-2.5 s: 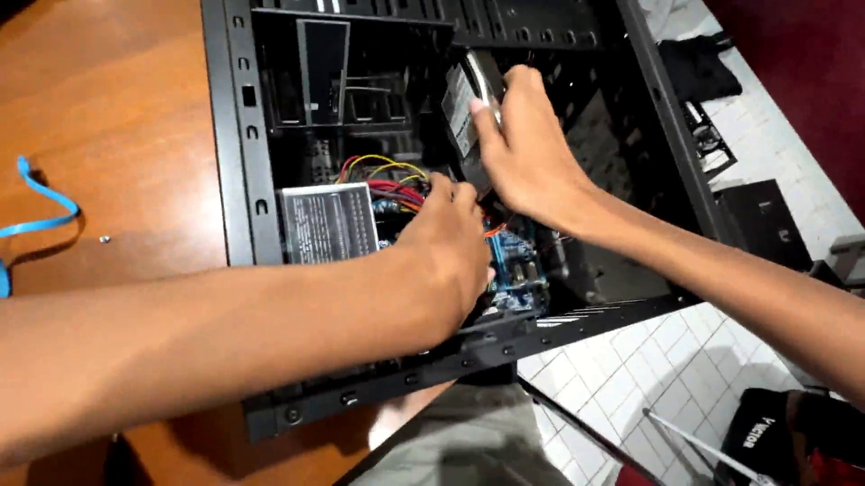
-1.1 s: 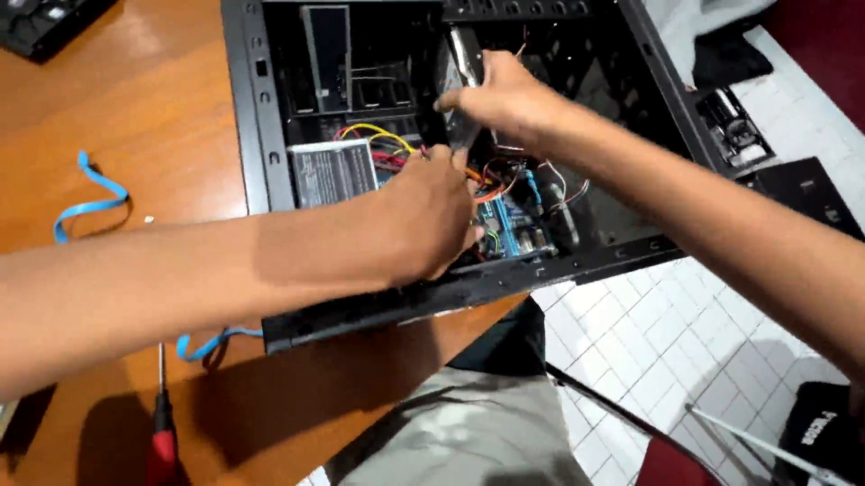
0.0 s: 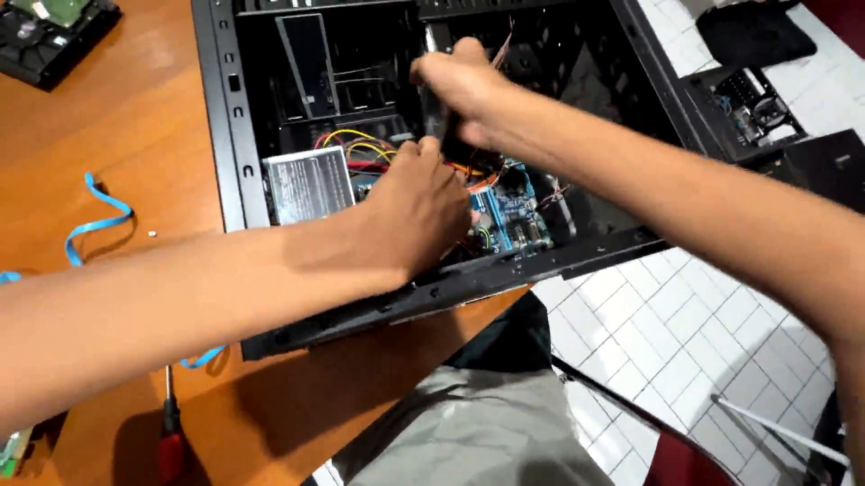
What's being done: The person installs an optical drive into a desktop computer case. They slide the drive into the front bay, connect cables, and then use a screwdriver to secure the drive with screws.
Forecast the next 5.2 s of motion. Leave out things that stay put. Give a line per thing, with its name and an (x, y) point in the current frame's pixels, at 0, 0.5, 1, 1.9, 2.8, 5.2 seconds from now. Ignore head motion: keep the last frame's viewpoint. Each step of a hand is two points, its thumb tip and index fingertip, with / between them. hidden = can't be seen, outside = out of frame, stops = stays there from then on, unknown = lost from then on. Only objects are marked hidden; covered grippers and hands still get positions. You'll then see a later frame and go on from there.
silver and black disk drive: (435, 74) (431, 62) (436, 53) (435, 46) (443, 50) (428, 21)
left hand: (480, 222)/(434, 207) (478, 198)/(438, 183) (486, 169)/(442, 163) (434, 106)/outside (430, 91)/outside (92, 267)/(73, 232)
right hand: (414, 75)/(429, 65) (417, 59)/(438, 56) (417, 58)/(436, 57) (426, 43)/(420, 80) (436, 18)/(437, 58) unknown

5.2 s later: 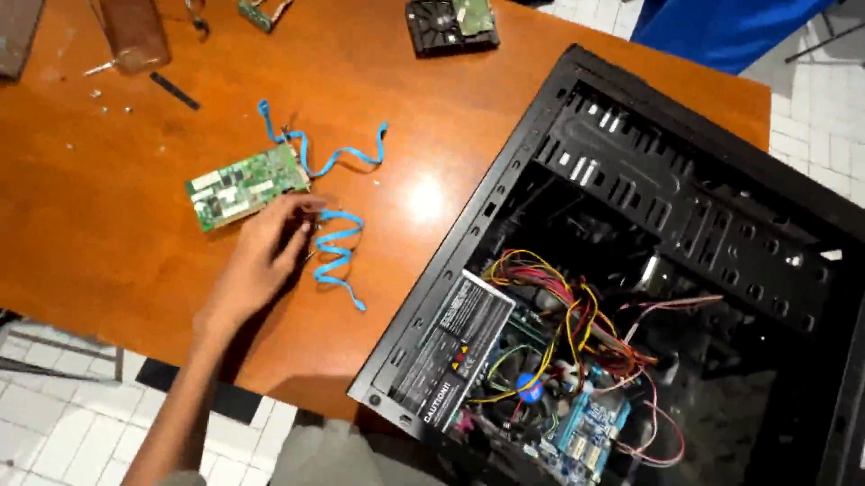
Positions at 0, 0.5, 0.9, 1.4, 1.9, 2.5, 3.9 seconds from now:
red-handled screwdriver: (305, 259) (292, 275) (282, 333) (605, 171) (696, 136) (664, 196) (606, 232)
small silver screw: (377, 182) (377, 182) (377, 182) hidden hidden (526, 160) (551, 183)
left hand: (312, 230)/(323, 204) (304, 284)/(305, 245) (292, 296)/(274, 182) (444, 155)/(431, 104) (388, 185)/(396, 163) (514, 168)/(512, 118) (550, 188)/(522, 122)

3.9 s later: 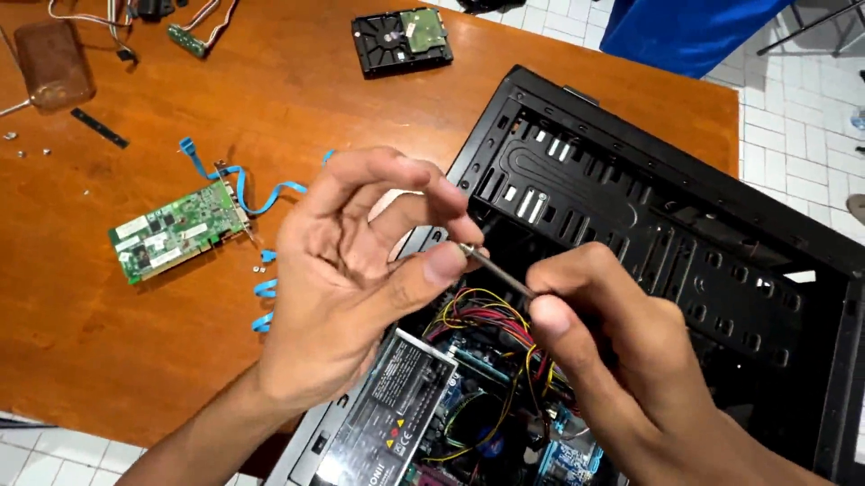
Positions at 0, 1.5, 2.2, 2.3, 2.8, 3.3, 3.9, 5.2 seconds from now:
silver and black disk drive: (613, 314) (613, 314) (621, 311) (626, 314) (640, 322) (614, 316) stops
red-handled screwdriver: (538, 300) outside (829, 268) (815, 248) (842, 260) (860, 307) (838, 265) (756, 266)
small silver screw: (466, 248) (842, 255) (703, 254) (699, 251) (708, 255) (727, 291) (710, 263) (655, 277)
left hand: (457, 263)/(419, 183) (638, 326)/(713, 222) (578, 343)/(692, 226) (594, 342)/(683, 222) (649, 372)/(733, 225) (586, 357)/(696, 236) (580, 366)/(691, 233) (593, 359)/(688, 225)
right hand: (546, 310)/(527, 318) outside (763, 254)/(800, 260) (753, 239)/(792, 247) (794, 243)/(825, 258) (815, 288)/(843, 300) (801, 247)/(819, 261) (715, 250)/(748, 268)

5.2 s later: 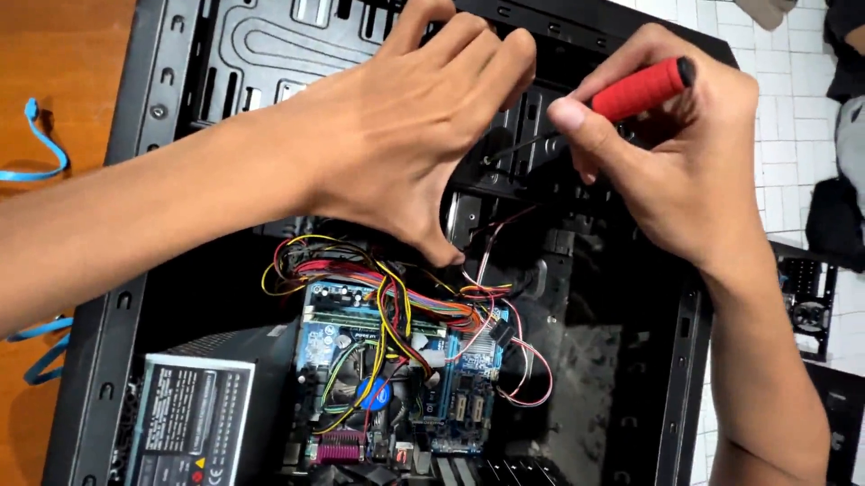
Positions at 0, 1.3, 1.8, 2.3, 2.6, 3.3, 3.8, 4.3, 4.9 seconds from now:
red-handled screwdriver: (595, 111) (537, 113) (550, 74) (557, 97) (580, 121) (545, 93) (593, 99) (568, 94) (566, 89)
small silver screw: (487, 161) (462, 165) hidden hidden hidden hidden hidden hidden hidden
left hand: (452, 276)/(511, 73) (442, 268)/(512, 51) (451, 267)/(500, 81) (451, 262)/(502, 71) (451, 264)/(505, 82) (451, 264)/(513, 67) (451, 265)/(508, 75) (468, 275)/(533, 73) (561, 153)/(577, 4)
right hand: (546, 101)/(589, 114) (509, 110)/(566, 80) (524, 72)/(509, 57) (587, 106)/(545, 27) (538, 118)/(579, 76) (583, 103)/(565, 25) (544, 71)/(629, 63) (535, 96)/(593, 60) (567, 99)/(600, 71)

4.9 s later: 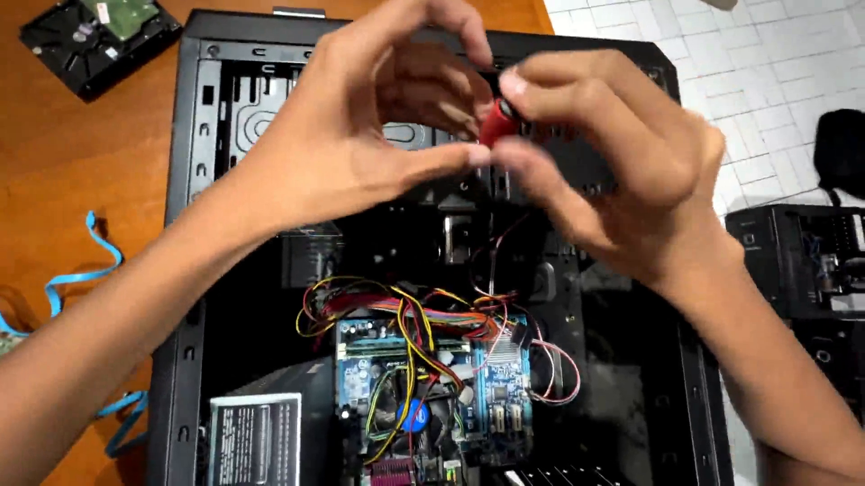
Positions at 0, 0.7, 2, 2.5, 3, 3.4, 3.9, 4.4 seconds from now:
red-handled screwdriver: (495, 127) (504, 130) (492, 138) (501, 145) (495, 134) (507, 144) hidden hidden
left hand: (501, 175)/(481, 70) (493, 156)/(468, 62) (490, 185)/(479, 164) (486, 176)/(470, 112) (490, 173)/(463, 106) (499, 196)/(475, 105) (473, 181)/(463, 96) (501, 180)/(491, 79)
right hand: (500, 133)/(520, 108) (487, 138)/(546, 117) (484, 140)/(535, 140) (503, 136)/(530, 113) (475, 146)/(514, 116) (480, 142)/(535, 142) (448, 165)/(457, 69) (461, 145)/(508, 131)

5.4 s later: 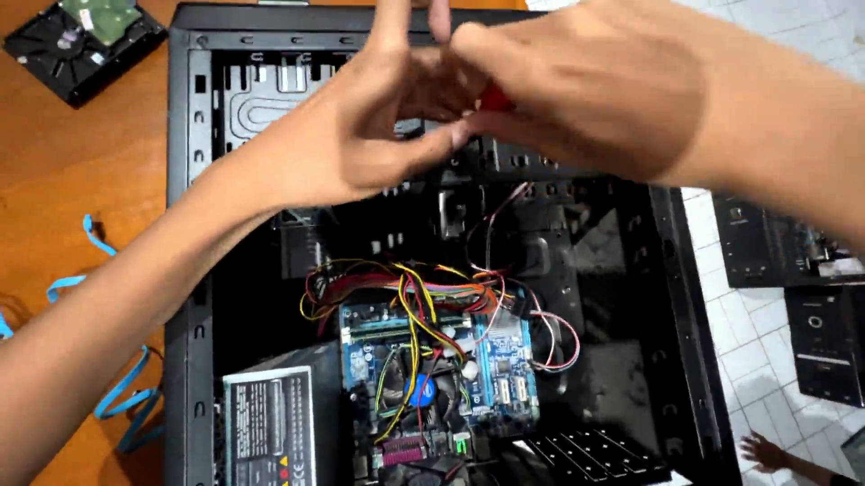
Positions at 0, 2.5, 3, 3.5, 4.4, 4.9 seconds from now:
right hand: (476, 122)/(483, 72) (439, 149)/(434, 121) (417, 138)/(446, 120) (462, 112)/(528, 81) (466, 107)/(473, 89) (496, 102)/(452, 71)

